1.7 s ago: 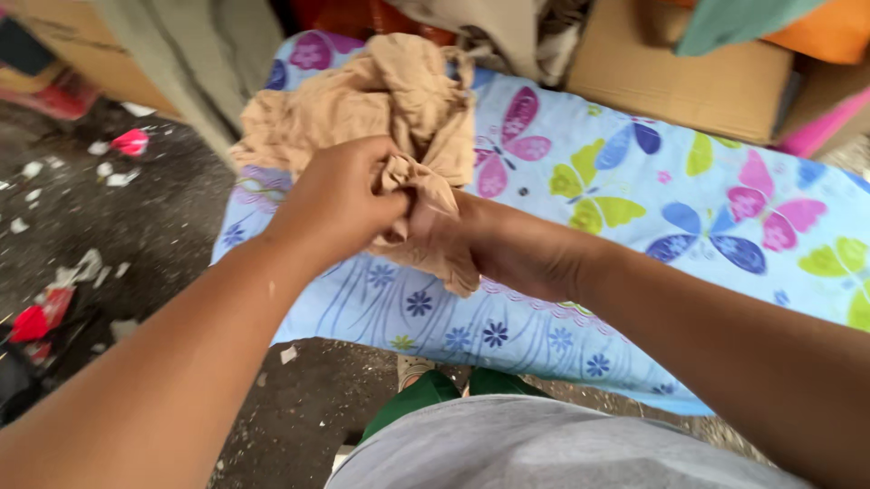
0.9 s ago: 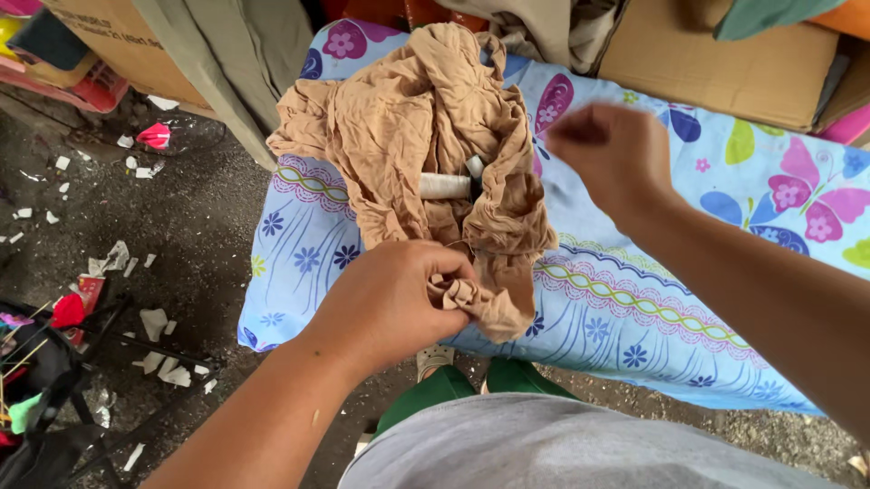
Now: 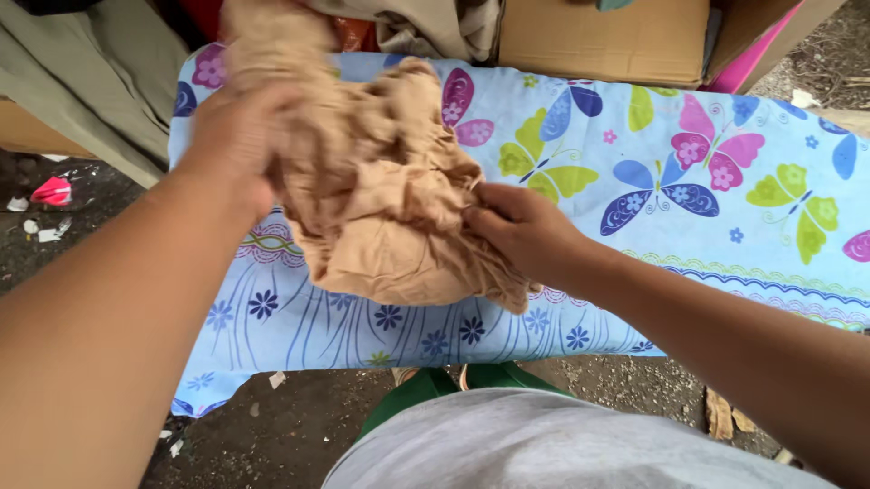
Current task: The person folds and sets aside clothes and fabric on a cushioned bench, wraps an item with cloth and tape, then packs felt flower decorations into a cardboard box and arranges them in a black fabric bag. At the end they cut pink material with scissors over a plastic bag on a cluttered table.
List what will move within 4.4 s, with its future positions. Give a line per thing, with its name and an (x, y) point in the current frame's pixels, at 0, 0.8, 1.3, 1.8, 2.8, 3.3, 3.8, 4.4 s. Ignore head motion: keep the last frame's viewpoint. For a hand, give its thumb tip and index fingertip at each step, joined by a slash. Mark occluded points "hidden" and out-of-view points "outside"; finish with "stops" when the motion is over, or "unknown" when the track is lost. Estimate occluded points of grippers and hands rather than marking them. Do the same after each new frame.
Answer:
tan crumpled cloth: (374, 183) (404, 242) (414, 286) (419, 239) outside (480, 45) (518, 38) (535, 9)
left hand: (316, 86)/(330, 84) (412, 255)/(403, 244) (425, 271)/(413, 212) (410, 196)/(424, 159) (507, 111)/(500, 96) (523, 162)/(517, 148) (499, 175)/(492, 160) (447, 193)/(410, 143)
right hand: (470, 216)/(470, 222) (445, 267)/(422, 188) (445, 272)/(431, 240) (440, 229)/(424, 162) outside (512, 46)/(533, 40) (507, 37)/(521, 32) (589, 154)/(605, 103)

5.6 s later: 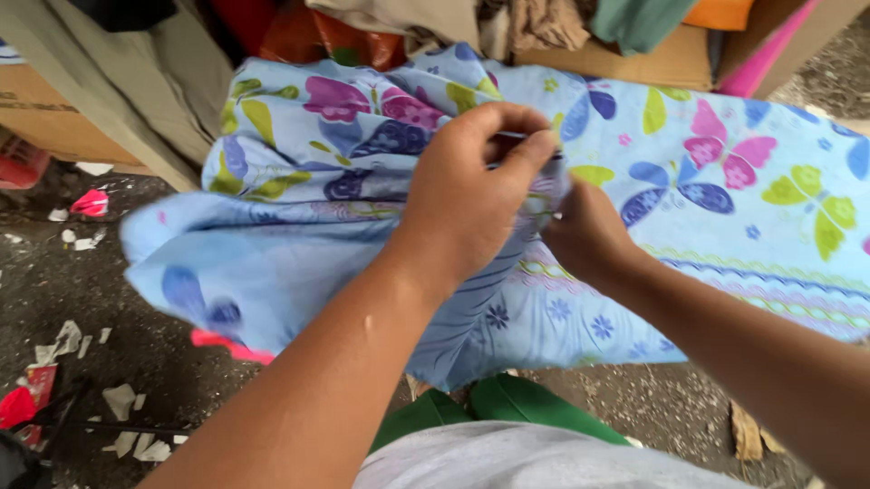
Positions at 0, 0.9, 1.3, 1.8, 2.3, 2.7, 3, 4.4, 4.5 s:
blue butterfly-print sheet: (503, 231) (745, 297) (737, 247) (465, 216) (632, 294) (796, 372) (561, 226) (55, 424) (40, 426)
left hand: (551, 141)/(550, 138) (652, 285)/(661, 173) (689, 252)/(704, 229) (212, 147)/(255, 136) (640, 262)/(606, 242) (737, 316)/(707, 205) (518, 145)/(553, 146) (65, 400)/outside (40, 388)/outside
right hand: (531, 219)/(523, 200) outside (771, 238)/(776, 137) (477, 239)/(434, 167) unknown

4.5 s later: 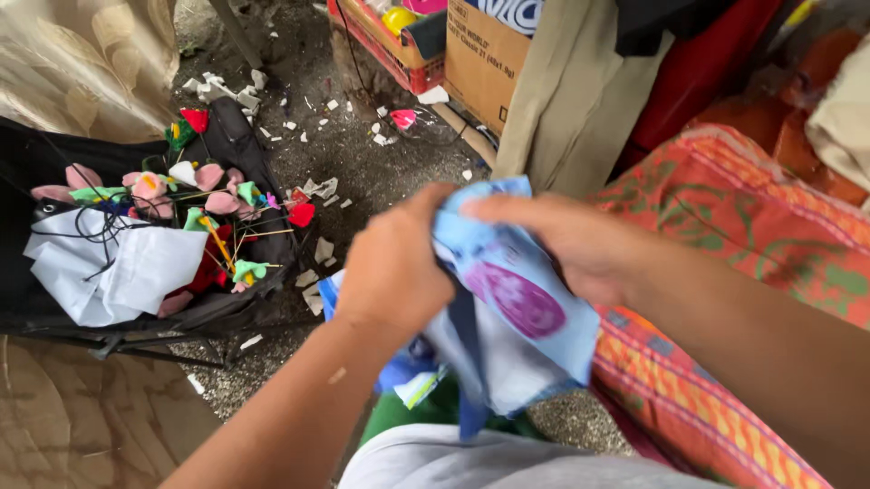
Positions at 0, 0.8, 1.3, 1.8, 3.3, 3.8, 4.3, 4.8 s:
blue butterfly-print sheet: (476, 306) outside outside outside outside hidden hidden hidden
left hand: (453, 268)/(451, 190) outside/(347, 25) outside/(364, 8) outside/(299, 2) outside outside outside outside
right hand: (482, 211)/(459, 225) outside outside outside outside outside outside outside

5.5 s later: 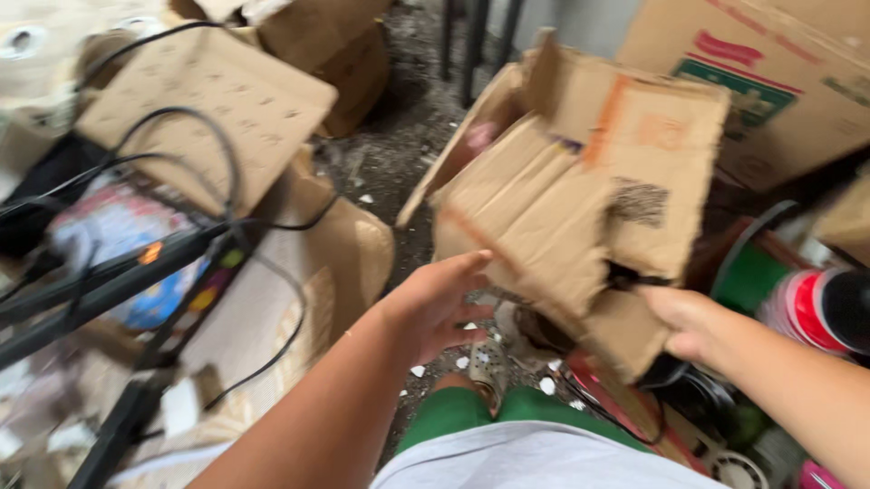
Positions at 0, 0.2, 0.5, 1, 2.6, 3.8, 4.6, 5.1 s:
worn cardboard box of felt flowers: (564, 204) (560, 211) (558, 208) (587, 211) (566, 224) (568, 239) (612, 228) (612, 228)
left hand: (484, 257)/(482, 263) (501, 252)/(494, 258) (502, 249)/(472, 203) (453, 224)/(464, 217) (462, 305)/(462, 308) (447, 314)/(452, 266) outside outside
right hand: (625, 283)/(609, 288) (637, 297)/(639, 292) (666, 281)/(711, 227) (724, 235)/(745, 252) (604, 100)/(643, 46) (529, 324)/(515, 292) outside outside

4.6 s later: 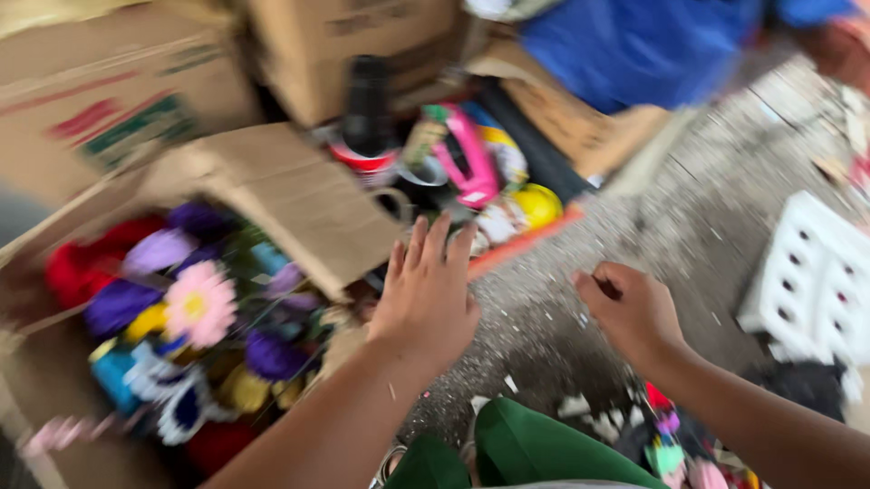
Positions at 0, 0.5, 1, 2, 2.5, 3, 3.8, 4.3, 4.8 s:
left hand: (466, 298)/(463, 227) (669, 361)/(700, 311) (749, 408)/(787, 397) outside outside outside outside outside outside
right hand: (580, 280)/(600, 308) outside outside outside unknown

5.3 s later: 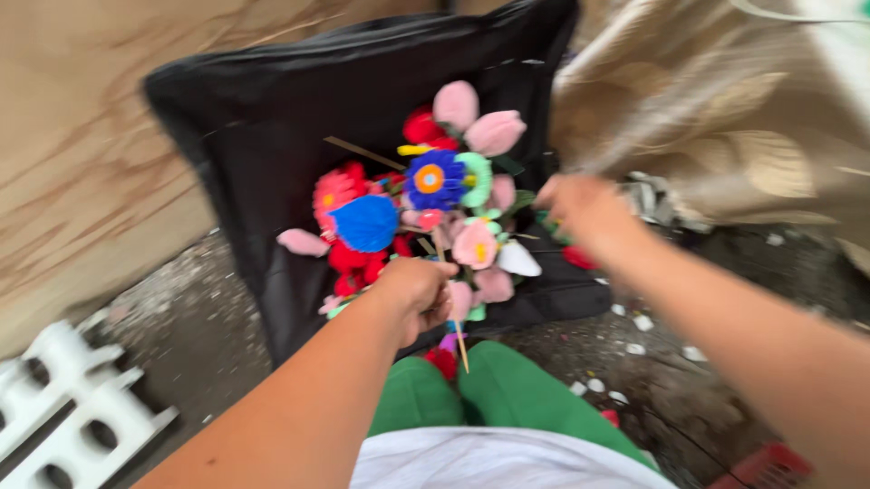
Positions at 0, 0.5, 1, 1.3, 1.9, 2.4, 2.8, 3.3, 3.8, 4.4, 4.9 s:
small pink flower on a stick: (431, 220) (418, 232) (386, 237) (366, 215) (372, 208) (377, 202) (376, 218) (387, 226) (364, 196) (406, 165) (182, 313)
pink felt tulip: (495, 132) (495, 132) (448, 151) (426, 133) (392, 198) (430, 309) (469, 235) (339, 192) (273, 173) (272, 148) (277, 131)
white felt calla lily: (517, 258) (517, 258) (517, 258) (419, 325) (359, 271) (313, 229) (350, 212) (384, 195) (358, 161) (381, 131) (381, 117)
pink felt tulip: (455, 106) (455, 106) (455, 106) (455, 106) (455, 106) (455, 106) (455, 106) (455, 106) hidden hidden (416, 69)
left hand: (448, 269)/(455, 275) (424, 286)/(435, 291) (369, 342)/(367, 318) (354, 280)/(358, 282) (417, 213)/(414, 236) (384, 251)/(391, 250) (357, 266)/(368, 269) (369, 262)/(367, 286) (326, 269)/(334, 284) (326, 260)/(335, 267) (316, 243)/(322, 248)
right hand: (539, 168)/(523, 197) (479, 159)/(486, 157) (448, 202)/(455, 196) (425, 172)/(420, 173) (424, 209)/(411, 191) (422, 176)/(400, 225) (509, 226)/(494, 222) (401, 204)/(396, 168) (407, 239)/(435, 229) (402, 195)/(431, 196) (391, 159)/(420, 121)

